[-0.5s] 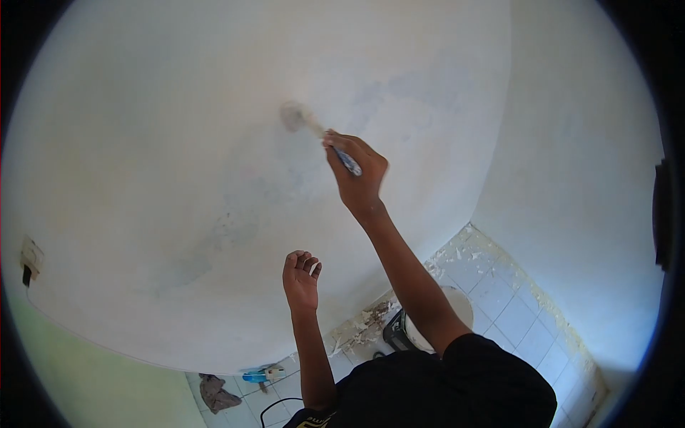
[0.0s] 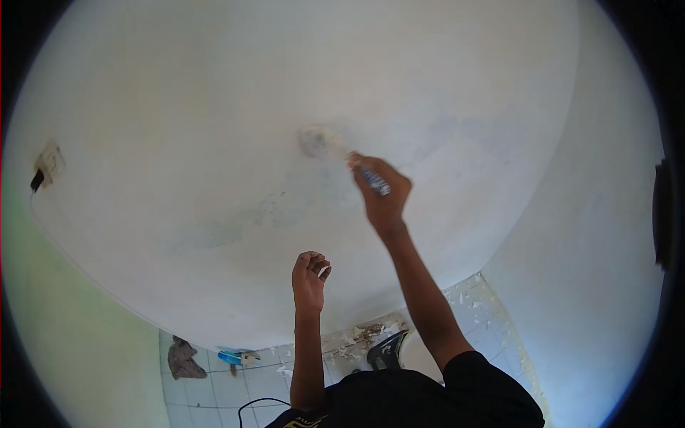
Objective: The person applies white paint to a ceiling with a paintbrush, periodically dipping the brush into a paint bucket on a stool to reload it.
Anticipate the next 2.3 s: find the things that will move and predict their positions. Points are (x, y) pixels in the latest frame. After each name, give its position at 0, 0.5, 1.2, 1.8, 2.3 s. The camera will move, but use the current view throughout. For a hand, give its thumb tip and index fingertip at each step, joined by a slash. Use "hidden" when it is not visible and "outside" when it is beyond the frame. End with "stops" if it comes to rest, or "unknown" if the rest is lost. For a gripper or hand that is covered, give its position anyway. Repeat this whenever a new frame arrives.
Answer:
paintbrush with blue and white handle: (342, 155) (340, 168) (366, 161) (322, 172) (333, 162)
left hand: (305, 257)/(313, 257) (290, 253)/(298, 253) (284, 260)/(291, 259) (280, 262)/(288, 262) (278, 261)/(287, 260)
right hand: (356, 170)/(356, 162) (354, 180)/(354, 171) (371, 176)/(373, 176) (338, 187)/(334, 184) (338, 186)/(337, 180)

